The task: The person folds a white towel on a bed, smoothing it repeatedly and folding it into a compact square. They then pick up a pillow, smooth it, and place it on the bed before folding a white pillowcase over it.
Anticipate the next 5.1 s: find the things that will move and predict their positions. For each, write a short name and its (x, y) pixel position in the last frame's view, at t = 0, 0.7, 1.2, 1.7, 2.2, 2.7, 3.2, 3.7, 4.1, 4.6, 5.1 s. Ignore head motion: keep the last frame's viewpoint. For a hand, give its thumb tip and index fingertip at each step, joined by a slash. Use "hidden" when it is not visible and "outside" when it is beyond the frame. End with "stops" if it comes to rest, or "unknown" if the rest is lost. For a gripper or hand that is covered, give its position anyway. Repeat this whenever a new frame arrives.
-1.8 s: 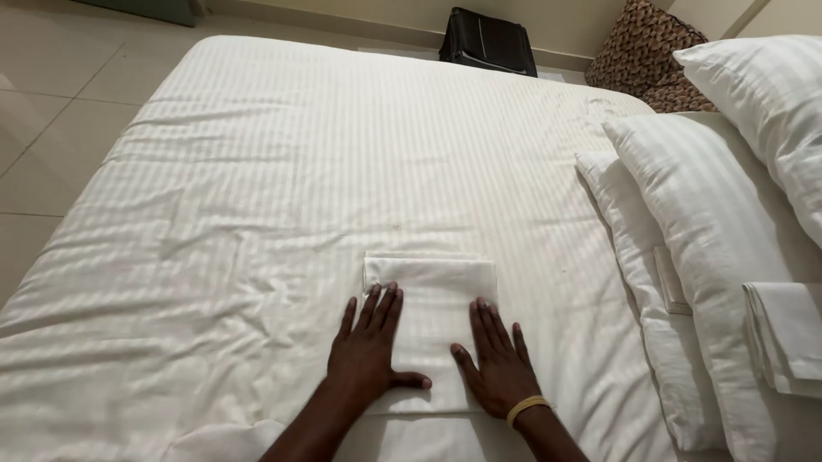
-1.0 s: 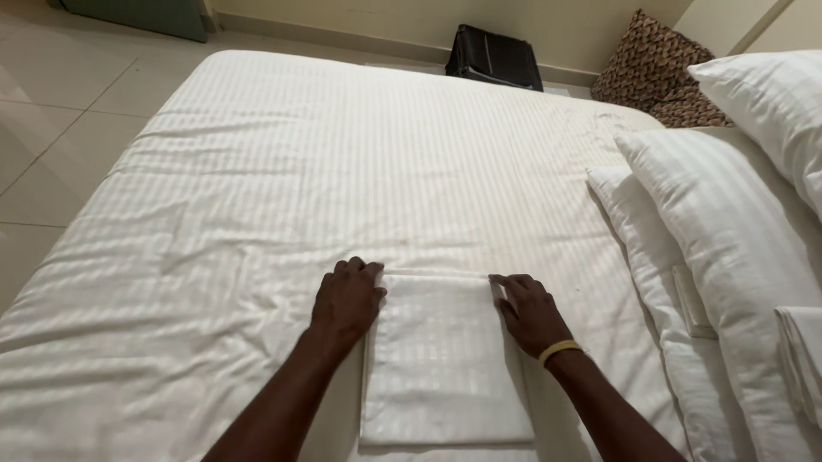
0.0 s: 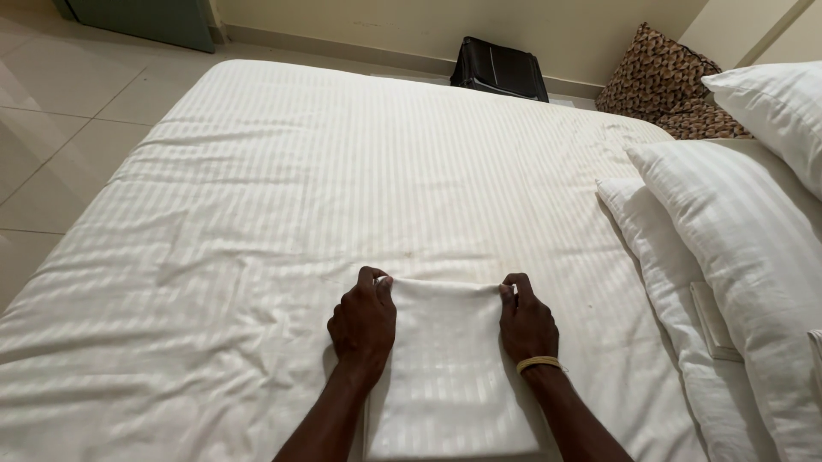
left hand: (388, 280)/(379, 285) (392, 282)/(384, 279) (447, 400)/(431, 349) (434, 455)/(391, 338) (460, 457)/(446, 365) (458, 422)/(420, 330) outside/(422, 345) (450, 422)/(412, 340) (464, 454)/(441, 358) (451, 446)/(429, 347) (457, 454)/(435, 349)
right hand: (506, 287)/(508, 287) (498, 288)/(505, 291) (441, 386)/(449, 340) (457, 438)/(475, 376) (447, 433)/(453, 370) (485, 400)/(508, 348) (478, 399)/(498, 343) (478, 399)/(490, 348) (459, 409)/(463, 354) stops

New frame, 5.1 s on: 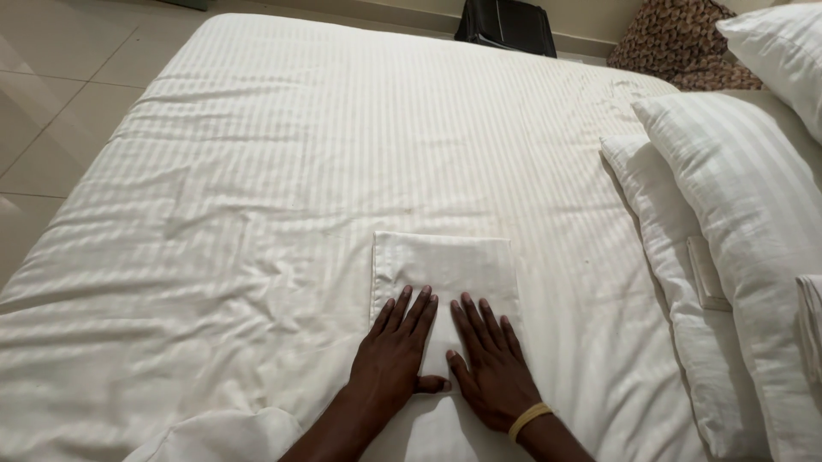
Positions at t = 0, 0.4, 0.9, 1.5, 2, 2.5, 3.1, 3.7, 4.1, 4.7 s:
left hand: (450, 389)/(431, 296) (449, 391)/(414, 286) (449, 392)/(412, 283) (447, 392)/(413, 284) (447, 394)/(413, 285) (446, 369)/(404, 279) (443, 355)/(398, 273) (437, 346)/(398, 274) (405, 315)/(374, 268) (372, 315)/(383, 304)
right hand: (452, 354)/(458, 302) (462, 347)/(468, 300) (442, 356)/(450, 303) (442, 356)/(450, 303) (450, 346)/(466, 294) (467, 335)/(477, 286) (477, 334)/(491, 287) (478, 336)/(490, 292) (503, 323)/(521, 280) (512, 329)/(509, 290)

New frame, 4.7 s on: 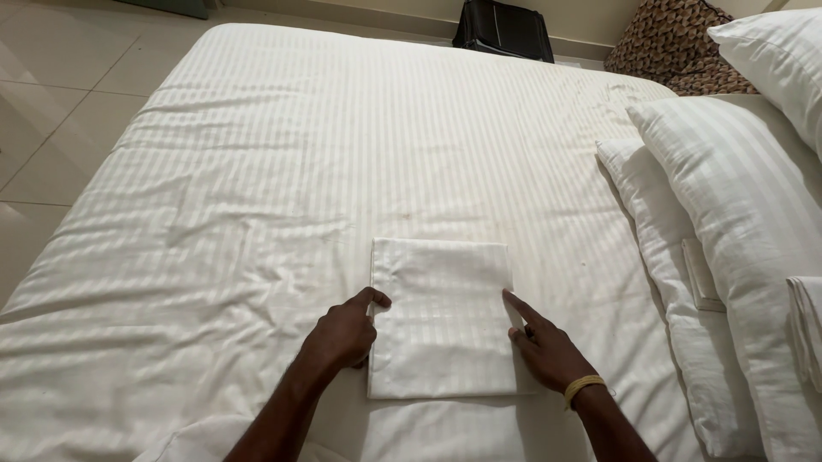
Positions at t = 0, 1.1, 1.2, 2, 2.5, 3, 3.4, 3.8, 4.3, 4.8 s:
folded white striped cloth: (443, 317) (444, 318) (443, 320) (449, 319) (495, 287) (483, 281) (453, 313) (456, 312) (451, 307) (451, 307)
left hand: (370, 318)/(381, 307) (378, 325)/(388, 301) (364, 326)/(390, 304) (383, 317)/(390, 299) (403, 278)/(399, 264) (406, 280)/(393, 277) (414, 316)/(372, 262) (430, 357)/(397, 297) (452, 364)/(438, 308) (451, 363)/(435, 304)
right hand: (510, 331)/(506, 292) (493, 334)/(500, 291) (508, 328)/(511, 288) (529, 329)/(505, 307) (555, 291)/(543, 271) (567, 283)/(559, 284) (498, 318)/(529, 276) (514, 348)/(515, 295) (449, 359)/(452, 311) (468, 344)/(477, 296)

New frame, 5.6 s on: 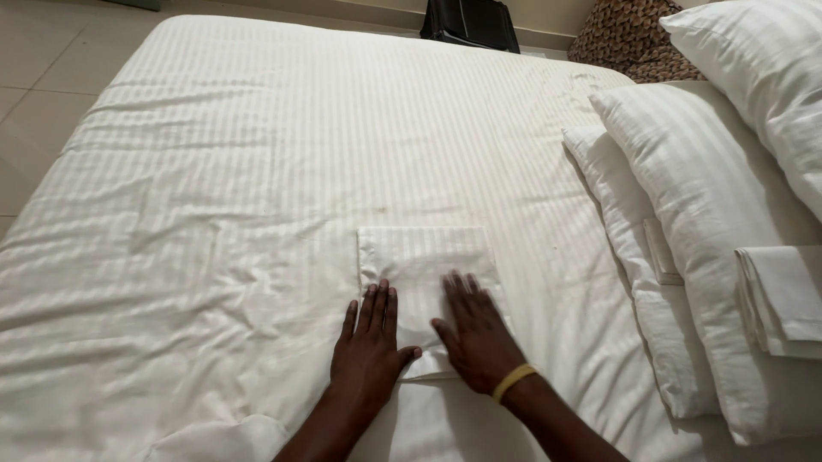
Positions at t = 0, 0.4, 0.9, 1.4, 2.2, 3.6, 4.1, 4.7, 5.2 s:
left hand: (422, 350)/(392, 290) (419, 351)/(389, 290) (464, 299)/(428, 262) (430, 265)/(396, 230) (396, 264)/(384, 229) (401, 270)/(384, 231) (418, 284)/(392, 233) (408, 321)/(390, 272) (369, 311)/(381, 282)
right hand: (437, 323)/(449, 278) (415, 293)/(430, 252) (432, 294)/(433, 250) (427, 286)/(433, 246) (447, 274)/(480, 236) (433, 288)/(451, 248) (459, 291)/(481, 252) (481, 298)/(491, 262) (508, 299)/(502, 280)

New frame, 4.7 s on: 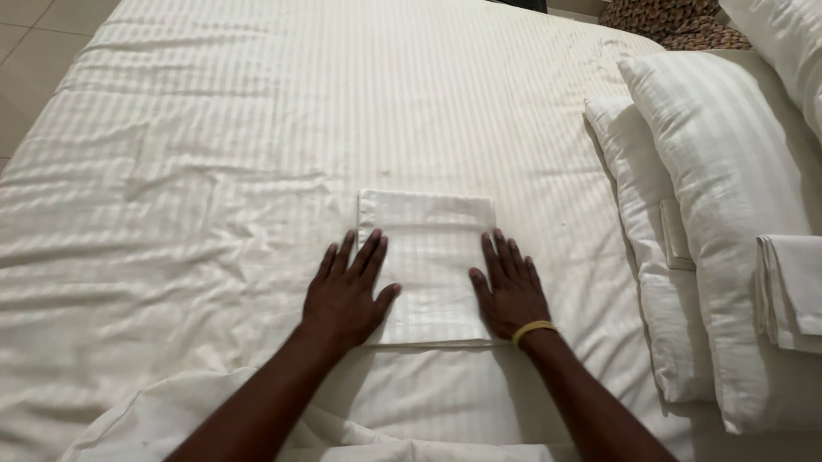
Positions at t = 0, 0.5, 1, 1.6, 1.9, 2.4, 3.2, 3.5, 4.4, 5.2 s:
folded white striped cloth: (430, 267) (431, 273) (433, 267) (426, 267) (428, 271) (432, 248) (433, 255) (434, 257) (428, 272) (421, 271)
left hand: (394, 288)/(379, 238) (355, 276)/(370, 248) (359, 263)/(371, 252) (351, 274)/(365, 257) (358, 277)/(381, 266) (353, 273)/(376, 263) (384, 246)/(359, 245) (385, 255)/(353, 217) (376, 264)/(350, 232) (410, 315)/(383, 249)
right hand: (473, 271)/(487, 235) (501, 274)/(497, 254) (508, 293)/(494, 276) (507, 282)/(487, 260) (513, 283)/(487, 264) (521, 282)/(512, 272) (499, 250)/(498, 258) (493, 253)/(508, 211) (489, 269)/(500, 232) (444, 311)/(466, 260)

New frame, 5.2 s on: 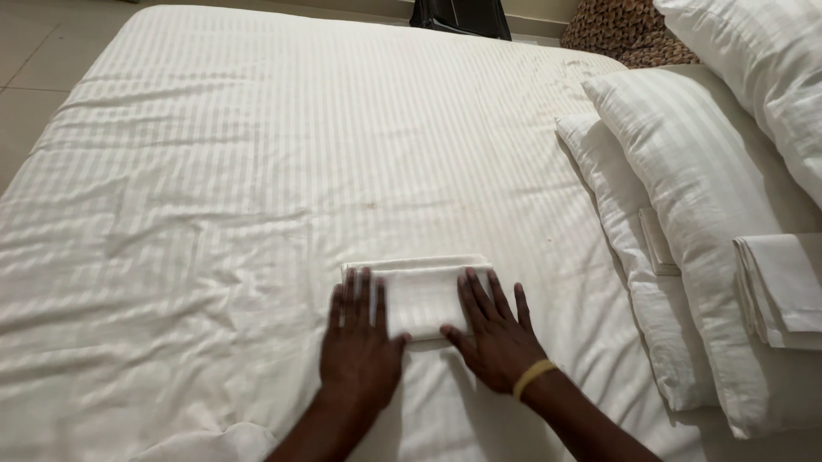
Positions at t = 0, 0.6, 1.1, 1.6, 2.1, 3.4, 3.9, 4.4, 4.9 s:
folded white striped cloth: (423, 300) (423, 300) (423, 300) (423, 300) (430, 298) (451, 295) (430, 301) stops
left hand: (414, 338)/(382, 275) (424, 373)/(403, 305) (432, 376)/(408, 303) (393, 343)/(389, 281) (367, 335)/(373, 278) (384, 265)/(369, 277) (401, 338)/(337, 267) (393, 338)/(349, 268) (379, 322)/(353, 263)
right hand: (448, 331)/(466, 279) (423, 383)/(432, 311) (445, 363)/(458, 297) (473, 335)/(481, 281) (492, 330)/(483, 280) (513, 273)/(534, 233) (476, 333)/(487, 279) (510, 320)/(498, 281) (514, 303)/(494, 274)

